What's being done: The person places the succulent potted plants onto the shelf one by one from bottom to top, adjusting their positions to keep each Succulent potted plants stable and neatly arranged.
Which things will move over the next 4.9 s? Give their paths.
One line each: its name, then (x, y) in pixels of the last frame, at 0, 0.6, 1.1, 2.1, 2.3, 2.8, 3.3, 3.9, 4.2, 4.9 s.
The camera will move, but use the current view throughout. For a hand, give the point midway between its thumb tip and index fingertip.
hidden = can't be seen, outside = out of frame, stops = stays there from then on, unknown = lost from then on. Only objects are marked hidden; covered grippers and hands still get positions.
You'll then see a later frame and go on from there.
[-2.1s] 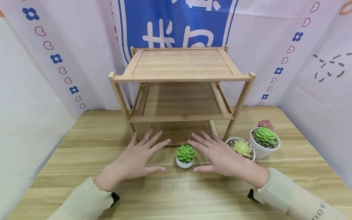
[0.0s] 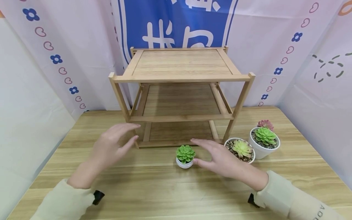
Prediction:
left hand: (135, 131) (118, 121) (114, 112) (119, 97) stops
right hand: (187, 149) (188, 148) (188, 151) (187, 154) (187, 154) (186, 156) (184, 157) (182, 159) stops

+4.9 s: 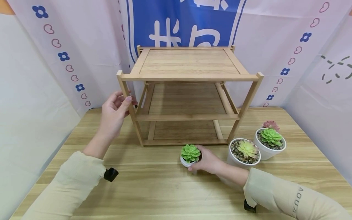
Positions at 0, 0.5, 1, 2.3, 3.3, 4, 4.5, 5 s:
small white pot with green succulent: (190, 156) (190, 155) (190, 152) (178, 151) (167, 147) (163, 141) (164, 138) (165, 131)
right hand: (185, 159) (185, 159) (185, 155) (174, 154) (163, 150) (159, 144) (159, 141) (160, 134)

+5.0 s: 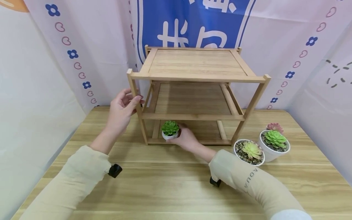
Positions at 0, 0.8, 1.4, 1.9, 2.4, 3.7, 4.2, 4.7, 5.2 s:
right hand: (165, 133) (166, 127) (167, 126) (167, 127) (168, 128) (175, 134) (180, 142) (185, 157) (198, 164)

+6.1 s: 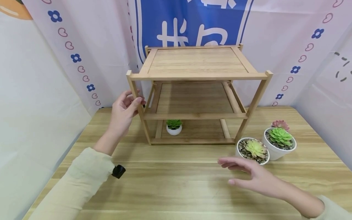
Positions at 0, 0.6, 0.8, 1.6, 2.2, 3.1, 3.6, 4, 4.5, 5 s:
right hand: (219, 170) (237, 168) (247, 168) (274, 170) (267, 168) (259, 161) (253, 158) (250, 156) (251, 154) (250, 153)

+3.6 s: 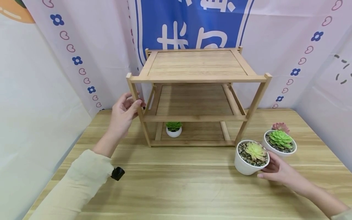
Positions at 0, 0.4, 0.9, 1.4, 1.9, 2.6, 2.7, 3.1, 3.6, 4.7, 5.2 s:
white pot with yellow-green succulent: (252, 157) (252, 157) (252, 157) (252, 157) (251, 157) (249, 154) (248, 153) (246, 152) (243, 151) (233, 147) (228, 146)
right hand: (254, 160) (250, 158) (251, 156) (250, 155) (249, 155) (246, 152) (245, 152) (243, 150) (241, 149) (231, 145) (224, 144)

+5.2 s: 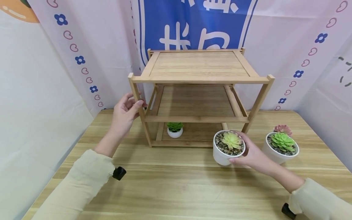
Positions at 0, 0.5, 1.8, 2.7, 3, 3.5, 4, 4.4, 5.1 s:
white pot with yellow-green succulent: (229, 147) (226, 145) (218, 141) (217, 137) (216, 136) (213, 134) (209, 132) (207, 130) (203, 129)
right hand: (226, 145) (223, 143) (215, 138) (215, 134) (213, 134) (210, 131) (206, 129) (202, 127) (198, 127)

